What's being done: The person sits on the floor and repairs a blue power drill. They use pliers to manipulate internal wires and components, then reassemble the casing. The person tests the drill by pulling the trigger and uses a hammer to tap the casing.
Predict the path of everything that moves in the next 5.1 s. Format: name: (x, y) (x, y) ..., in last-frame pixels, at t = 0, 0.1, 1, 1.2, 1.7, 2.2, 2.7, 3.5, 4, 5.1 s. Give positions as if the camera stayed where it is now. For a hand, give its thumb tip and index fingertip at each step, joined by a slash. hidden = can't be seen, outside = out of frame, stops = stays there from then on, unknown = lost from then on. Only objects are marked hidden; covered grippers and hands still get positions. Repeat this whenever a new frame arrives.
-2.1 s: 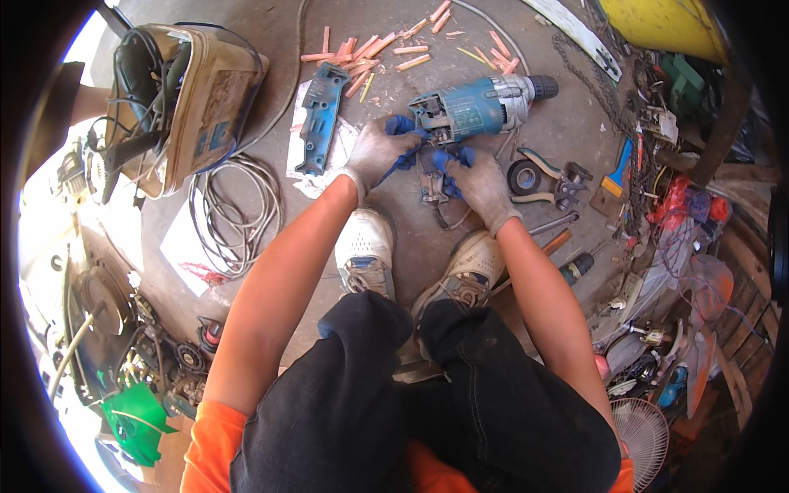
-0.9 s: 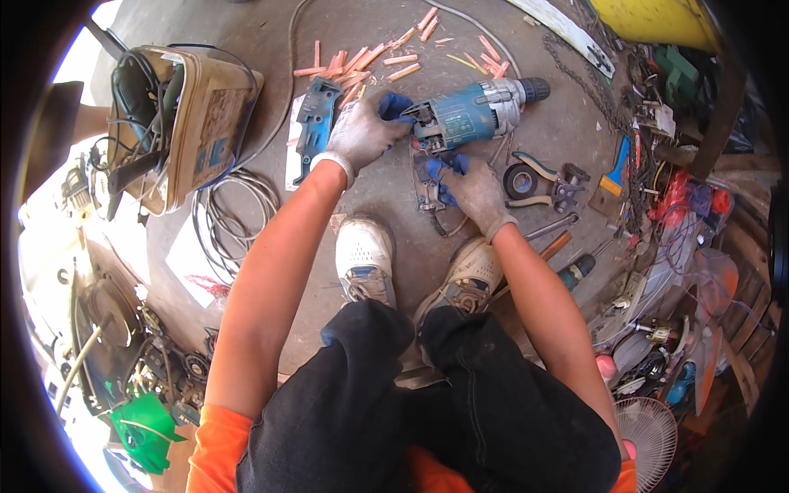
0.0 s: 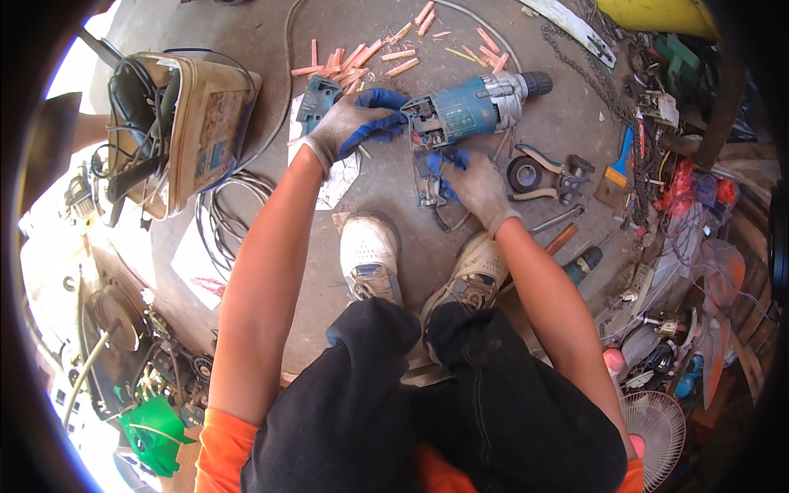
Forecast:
blue corded power drill: (466, 110) (466, 108) (465, 109) (466, 110) (465, 110) (457, 113) (453, 119) (486, 187) (492, 195) (494, 200)
left hand: (396, 114)/(405, 105) (401, 118)/(407, 106) (400, 128)/(400, 114) (409, 159)/(408, 149) (418, 157)/(417, 150) (415, 161)/(405, 148) (398, 166)/(403, 137) (406, 214)/(411, 150) (409, 228)/(421, 163) (410, 234)/(423, 179)
right hand: (433, 161)/(456, 168) (432, 161)/(454, 168) (433, 164)/(449, 168) (436, 164)/(447, 175) (435, 162)/(447, 172) (528, 113)/(533, 90) (530, 143)/(536, 104) (582, 216)/(559, 201) (582, 239)/(571, 209) (563, 255)/(585, 199)

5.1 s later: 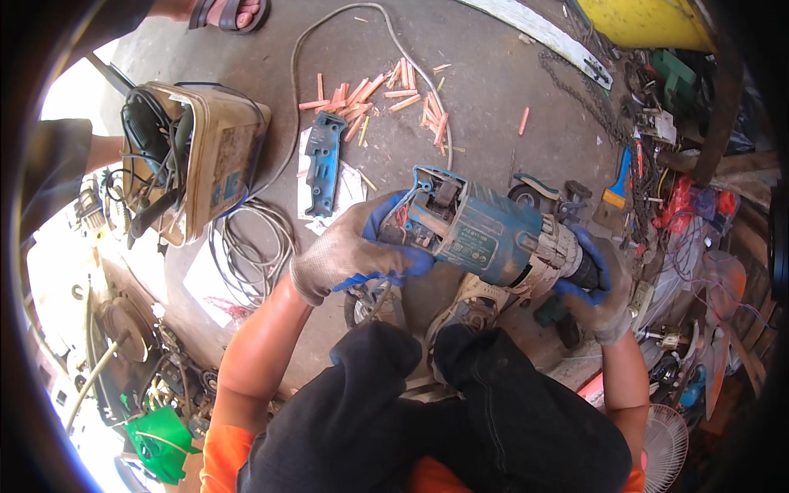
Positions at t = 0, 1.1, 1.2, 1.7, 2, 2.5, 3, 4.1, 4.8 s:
blue corded power drill: (491, 234) (506, 244) (512, 250) (522, 237) (522, 236) (529, 241) (505, 193) (464, 138) (464, 138)
blue drill handle cover: (323, 164) (323, 164) (323, 164) (323, 164) (323, 164) (323, 164) (323, 164) (331, 156) (364, 142)
left hand: (412, 268)/(425, 214) (420, 278)/(433, 207) (420, 280)/(433, 211) (445, 286)/(455, 224) (438, 291)/(450, 224) (446, 284)/(450, 222) (452, 242)/(445, 196) (334, 186)/(315, 172) (376, 178)/(363, 157)
right hand: (557, 283)/(579, 229) (581, 285)/(574, 232) (574, 295)/(585, 232) (596, 269)/(590, 227) (596, 259)/(587, 228) (605, 258)/(587, 236) (587, 185)/(576, 175) (550, 164)/(558, 153) (540, 178)/(541, 155)

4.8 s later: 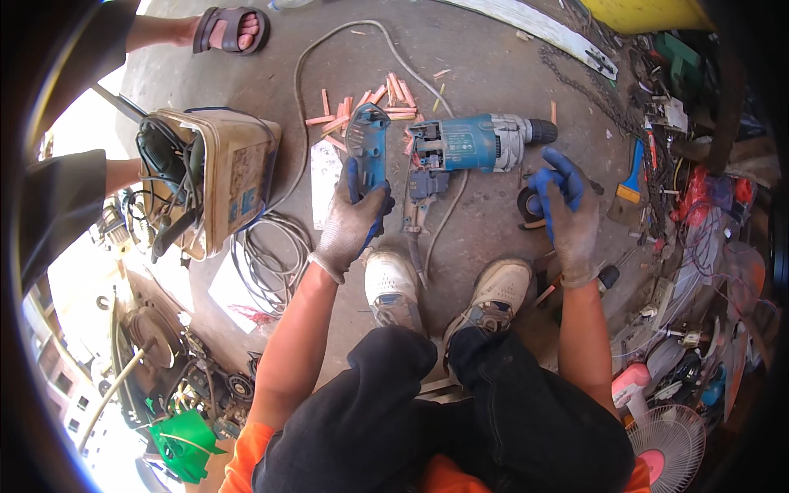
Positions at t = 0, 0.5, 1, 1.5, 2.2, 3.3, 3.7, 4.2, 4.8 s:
blue corded power drill: (467, 143) (467, 143) (467, 143) (466, 143) (463, 144) (464, 142) (464, 146) (467, 146) (476, 156)
blue drill handle cover: (367, 154) (406, 173) (427, 170) (426, 173) (424, 180) (419, 187) (415, 189) (412, 191) (428, 201)
left hand: (383, 188)/(370, 167) (421, 202)/(382, 150) (433, 208)/(396, 158) (433, 206)/(396, 160) (434, 221)/(418, 201) (445, 230)/(436, 216) (446, 239)/(439, 223) (443, 236)/(443, 226) (456, 214)/(453, 202)
right hand: (545, 178)/(546, 153) (532, 182)/(534, 158) (519, 186)/(522, 166) (510, 194)/(509, 171) (442, 165)/(424, 99) (458, 172)/(433, 116) (461, 168)/(441, 116) (439, 162)/(442, 120) (402, 162)/(428, 148)

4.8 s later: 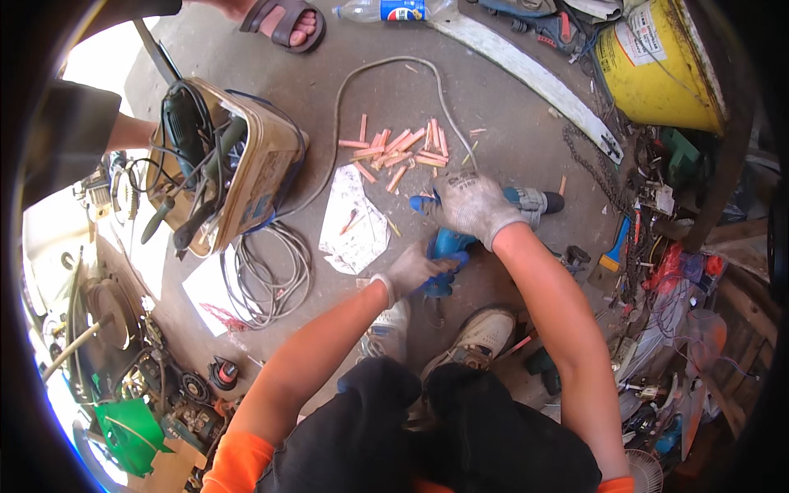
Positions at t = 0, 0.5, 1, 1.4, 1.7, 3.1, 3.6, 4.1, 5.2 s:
blue corded power drill: (487, 211) (488, 208) (479, 213) (490, 227) (493, 224) hidden (71, 345) hidden hidden
blue drill handle cover: (449, 246) (434, 255) (436, 256) (456, 268) (458, 263) (161, 395) (157, 380) (124, 411) (204, 266)
grey power cord with plug: (266, 271) (266, 271) (266, 271) (266, 271) (266, 271) (266, 271) (269, 314) (537, 315) (593, 301)
left hand: (462, 261)/(457, 248) (444, 252)/(444, 241) (439, 252)/(445, 243) (465, 264)/(458, 252) (443, 247)/(460, 246) unknown
right hand: (424, 203)/(448, 195) (416, 204)/(430, 203) (461, 250)/(472, 234) (436, 299)/(440, 280) (444, 294)/(444, 289) (353, 317)/(353, 292) (295, 288)/(293, 279) (609, 308)/(607, 297) (490, 238)/(501, 221)

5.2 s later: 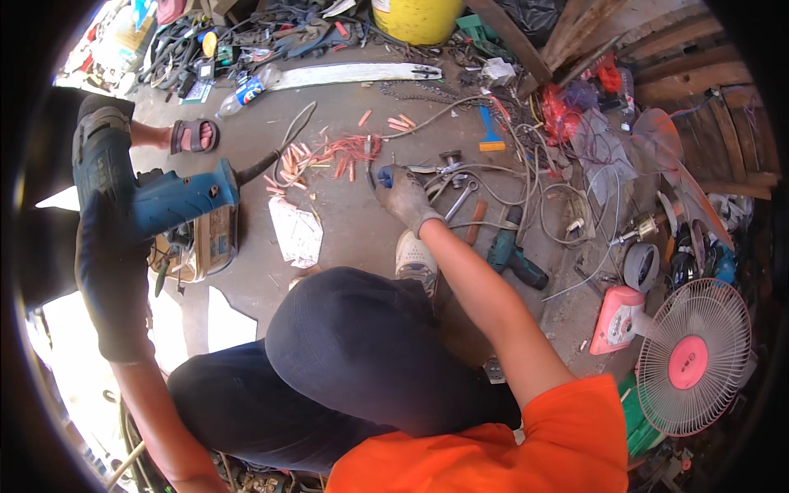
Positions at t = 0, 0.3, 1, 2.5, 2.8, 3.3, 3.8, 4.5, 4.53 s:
blue corded power drill: (106, 170) (142, 107) (170, 71) (174, 84) (162, 92) (165, 94) (179, 92) (170, 101) (170, 102)
blue drill handle cover: (176, 200) (219, 151) (229, 114) (221, 143) (210, 148) (209, 152) (222, 157) (214, 165) (214, 166)
grey power cord with plug: (493, 179) (506, 187) (592, 240) (534, 209) (528, 214) (537, 226) stops
left hand: (132, 228)/(115, 190) (138, 168)/(143, 129) (182, 130)/(175, 79) (169, 138)/(175, 94) (162, 145)/(168, 100) (160, 157)/(170, 118) (176, 157)/(179, 112) (168, 175)/(161, 125) (168, 174)/(162, 124)
right hand: (378, 187)/(384, 174) (373, 203)/(378, 181) (583, 255)/(574, 228) (576, 231)/(597, 226) (575, 231)/(585, 228) (604, 257)/(611, 262) (605, 248)/(614, 248) (599, 239)/(607, 235) (600, 238)/(608, 235)

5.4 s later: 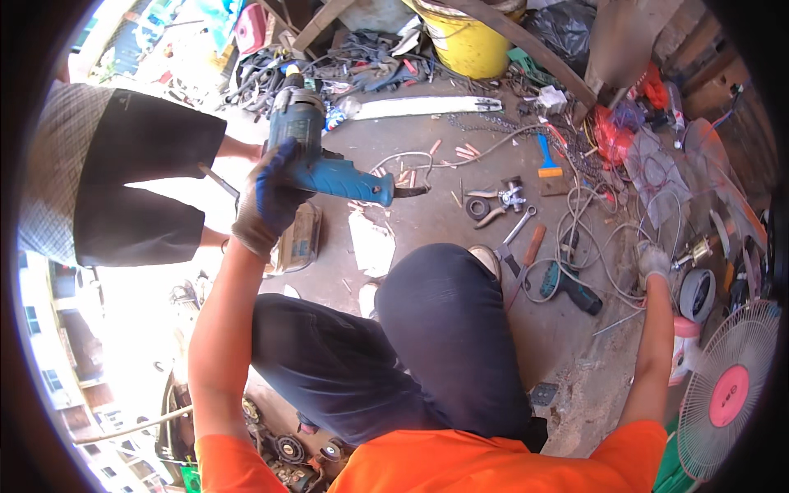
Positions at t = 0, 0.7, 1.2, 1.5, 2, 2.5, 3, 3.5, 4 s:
blue corded power drill: (296, 133) (301, 103) (286, 127) (291, 124) (273, 128) (263, 132) stops
blue drill handle cover: (339, 180) (352, 158) (340, 176) (345, 173) (335, 186) (331, 189) (331, 190) (336, 190) (338, 188)
grey power cord with plug: (589, 246) (579, 186) stops
left hand: (298, 158)/(307, 142) (292, 131)/(324, 118) (314, 182)/(288, 137) (311, 184)/(292, 136) (274, 182)/(285, 136) (259, 172)/(283, 134) (257, 178)/(275, 135) (261, 176)/(274, 132) (260, 171)/(278, 136)
right hand: (644, 255)/(648, 255) (366, 198)/(378, 117) (357, 207)/(361, 134) (372, 187)/(360, 121) (373, 176)/(352, 118) (371, 170)/(345, 127) (371, 171)/(342, 126) (374, 173)/(347, 129) (365, 197)/(348, 130)

